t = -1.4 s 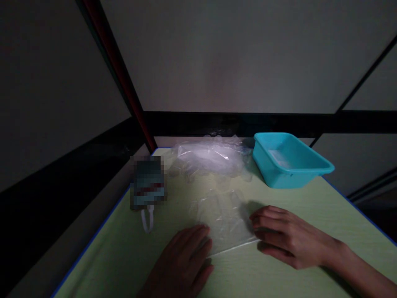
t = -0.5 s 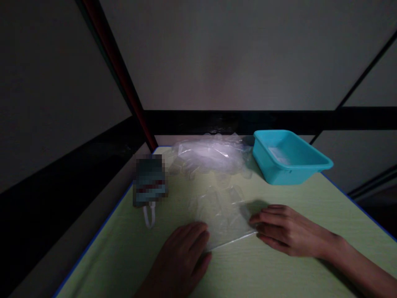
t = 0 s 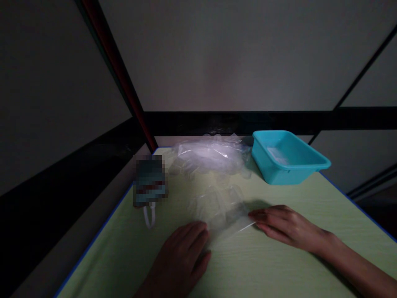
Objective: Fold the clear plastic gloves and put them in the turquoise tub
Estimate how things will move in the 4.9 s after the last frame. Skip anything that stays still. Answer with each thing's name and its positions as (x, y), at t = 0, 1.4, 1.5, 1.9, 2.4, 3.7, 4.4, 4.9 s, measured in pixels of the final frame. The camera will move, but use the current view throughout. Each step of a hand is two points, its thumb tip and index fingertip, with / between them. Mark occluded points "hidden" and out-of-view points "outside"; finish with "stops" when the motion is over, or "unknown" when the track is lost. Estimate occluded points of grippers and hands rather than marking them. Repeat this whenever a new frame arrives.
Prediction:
clear plastic glove: (221, 217) (236, 247) (237, 242) (235, 239) (236, 237) (234, 234) stops
left hand: (206, 250)/(212, 236) (210, 220)/(203, 227) (211, 217)/(204, 220) (211, 209)/(207, 200) (209, 210)/(206, 202) (208, 204)/(206, 205) (198, 194)/(200, 189) (225, 238)/(228, 206)
right hand: (262, 227)/(251, 222) (249, 204)/(254, 210) (250, 204)/(254, 208) (248, 210)/(254, 202) (249, 209)/(254, 200) (251, 203)/(254, 201) (258, 194)/(253, 192) (247, 244)/(234, 202)

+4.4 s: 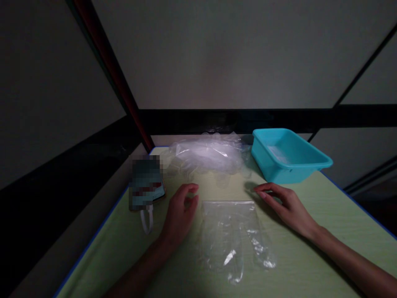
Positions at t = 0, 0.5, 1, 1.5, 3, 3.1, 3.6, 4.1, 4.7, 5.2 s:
clear plastic glove: (234, 235) (235, 235) (234, 235) (233, 235) (222, 231) (221, 232) (215, 236) (215, 236) (225, 230) (233, 225)
left hand: (198, 196)/(200, 190) (227, 241)/(230, 207) (216, 236)/(221, 204) (196, 202)/(200, 191) (197, 196)/(201, 183) (192, 193)/(196, 183) (192, 195)/(198, 189) (192, 194)/(198, 190) (193, 194)/(199, 191) (203, 199)/(205, 185)
right hand: (261, 194)/(254, 192) (250, 246)/(235, 203) (259, 241)/(242, 201) (265, 202)/(251, 197) (264, 210)/(256, 214) (263, 211)/(255, 215) (260, 248)/(253, 257) (248, 245)/(214, 195) unknown

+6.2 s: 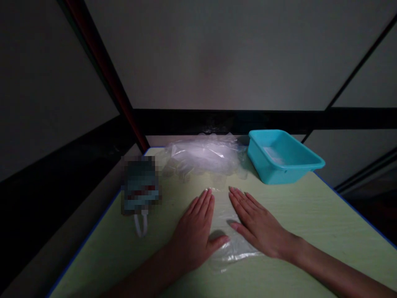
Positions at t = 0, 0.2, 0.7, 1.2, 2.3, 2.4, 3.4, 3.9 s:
left hand: (228, 239)/(216, 200) (209, 218)/(209, 193) (195, 201)/(204, 209) (197, 201)/(204, 211) (198, 201)/(204, 211) (198, 201)/(204, 211) (198, 200)/(204, 211) (193, 198)/(199, 209)
right hand: (232, 226)/(228, 197) (245, 227)/(234, 196) (269, 254)/(283, 263) (267, 253)/(280, 262) unknown

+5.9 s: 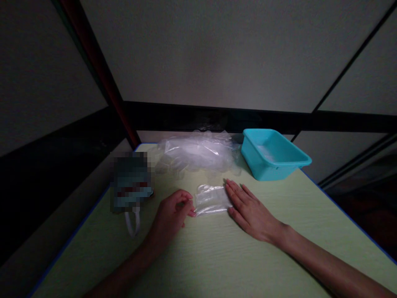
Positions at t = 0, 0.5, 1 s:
left hand: (194, 201)/(193, 202) (207, 203)/(210, 191) (238, 220)/(223, 190)

